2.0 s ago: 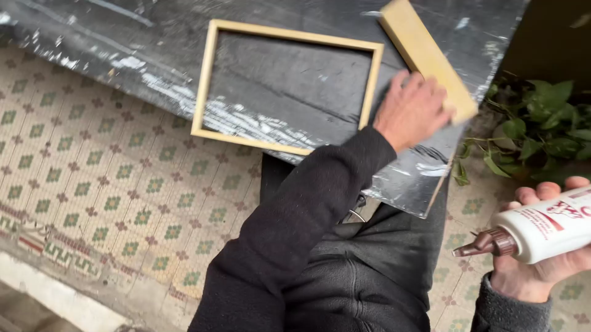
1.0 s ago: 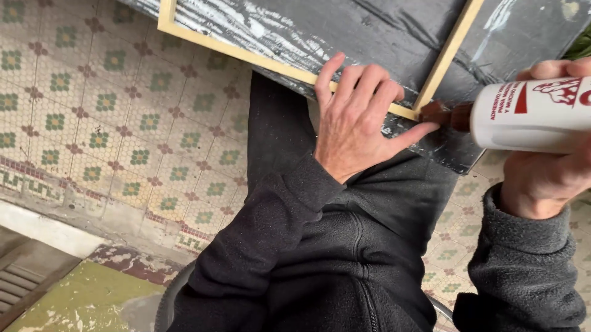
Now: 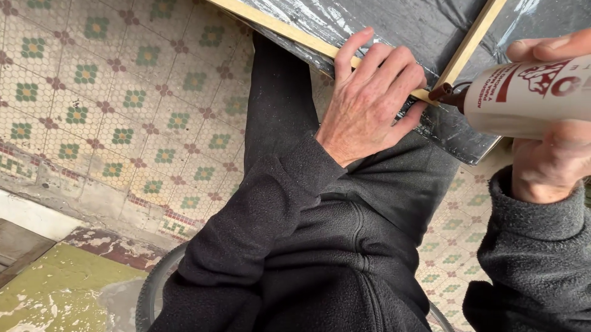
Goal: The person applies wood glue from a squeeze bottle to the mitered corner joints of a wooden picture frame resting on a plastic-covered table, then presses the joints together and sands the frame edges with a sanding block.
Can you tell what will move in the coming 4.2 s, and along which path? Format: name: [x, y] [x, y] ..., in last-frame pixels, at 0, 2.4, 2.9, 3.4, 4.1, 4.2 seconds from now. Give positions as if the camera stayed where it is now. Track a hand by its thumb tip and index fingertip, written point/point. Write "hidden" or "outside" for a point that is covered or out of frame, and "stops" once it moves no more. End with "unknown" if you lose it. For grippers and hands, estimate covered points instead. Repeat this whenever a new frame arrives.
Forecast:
rectangular wooden picture frame: [360, 18] outside [375, 17] [378, 24] [383, 30] [382, 31]
white glue bottle with brown nozzle: [531, 98] hidden [561, 111] [541, 114] [516, 115] [515, 116]
left hand: [421, 104]/[418, 84] [335, 68]/outside [438, 119]/[436, 49] [444, 112]/[434, 42] [422, 101]/[443, 52] [422, 103]/[445, 53]

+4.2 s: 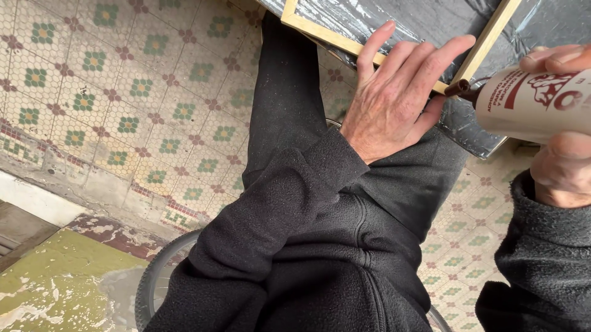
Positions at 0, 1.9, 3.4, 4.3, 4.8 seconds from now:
rectangular wooden picture frame: [402, 17] outside outside outside outside
white glue bottle with brown nozzle: [537, 101] hidden [589, 82] outside outside
left hand: [438, 93]/[467, 36] [367, 30]/outside [459, 86]/[504, 19] [469, 139]/[490, 77] [512, 94]/[541, 19]

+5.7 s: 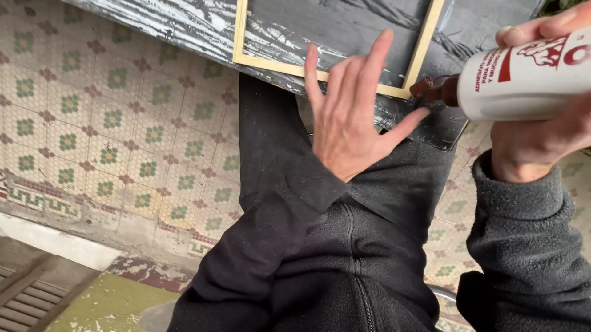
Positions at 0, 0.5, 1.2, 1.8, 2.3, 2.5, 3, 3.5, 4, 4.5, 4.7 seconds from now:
rectangular wooden picture frame: [337, 23] [321, 23] [322, 23] [328, 23] [315, 10] [333, 8] outside outside outside hidden hidden
white glue bottle with brown nozzle: [526, 81] [472, 74] [460, 75] [452, 80] [545, 128] [558, 136] [583, 142] outside outside hidden hidden
left hand: [424, 112]/[382, 37] [410, 93]/[360, 28] [404, 89]/[352, 26] [389, 90]/[372, 37] [386, 102]/[395, 73] [387, 106]/[404, 76] [392, 115]/[427, 106] [368, 99]/[407, 46] [306, 190]/[188, 99] unknown
right hand: outside/[545, 48] [540, 119]/[506, 44] [525, 115]/[490, 48] [503, 116]/[478, 53] outside/[559, 103] outside/[572, 110] outside/[581, 114] outside/[585, 64] outside [408, 258]/[384, 101] unknown

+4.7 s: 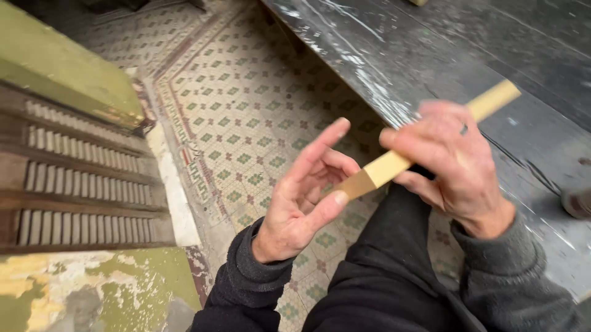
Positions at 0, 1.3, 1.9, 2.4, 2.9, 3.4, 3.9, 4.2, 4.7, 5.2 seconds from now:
rectangular wooden picture frame: [416, 152] [395, 229] [386, 217] [383, 207] [332, 150] [307, 163] [297, 186] [305, 177] [322, 169] [324, 165]
white glue bottle with brown nozzle: [578, 203] [578, 203] [578, 203] [578, 203] [578, 203] outside [573, 183] [552, 186] [566, 222] [543, 203]
left hand: [345, 194]/[334, 122] [281, 185]/[289, 164] [266, 185]/[276, 198] [303, 231]/[365, 242] [326, 242]/[367, 237] [422, 232]/[439, 226] [442, 244]/[458, 235] [445, 250]/[460, 246] [448, 254]/[462, 253] [442, 252]/[459, 251]
right hand: [389, 177]/[395, 132] [409, 219]/[403, 181] [379, 241]/[362, 200] [376, 229]/[362, 200] outside outside unknown

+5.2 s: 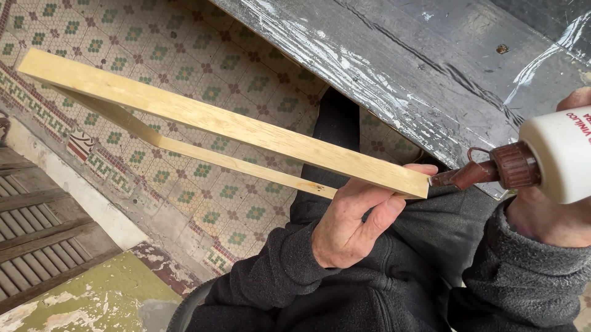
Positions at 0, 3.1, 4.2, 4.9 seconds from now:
rectangular wooden picture frame: [226, 143] [208, 135] [224, 132] [234, 152]
left hand: [401, 202]/[418, 191] [309, 139]/[329, 111] [345, 178]/[375, 145] [120, 152]/[108, 105]
right hand: outside/[574, 116] outside [384, 218]/[397, 178] [335, 179]/[400, 94]

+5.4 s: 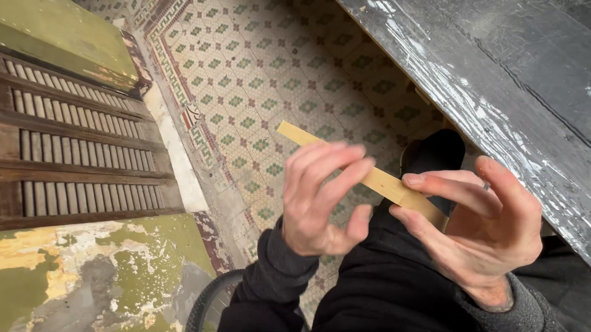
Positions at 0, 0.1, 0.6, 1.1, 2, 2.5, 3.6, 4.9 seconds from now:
rectangular wooden picture frame: [360, 175] [355, 177] [340, 173] [351, 172] [356, 170] [358, 171] [353, 164] [359, 166]
left hand: [362, 192]/[356, 161] [380, 197]/[382, 153] [424, 208]/[418, 158] [430, 210]/[428, 160] [436, 209]/[437, 166] [433, 211]/[435, 170] [440, 199]/[436, 164] [440, 207]/[435, 169]
right hand: [394, 208]/[487, 154] [402, 214]/[499, 166] [430, 287]/[466, 178] [419, 279]/[461, 190] [462, 288]/[458, 203] [480, 319]/[464, 235] [450, 276]/[485, 192] [469, 305]/[460, 215]

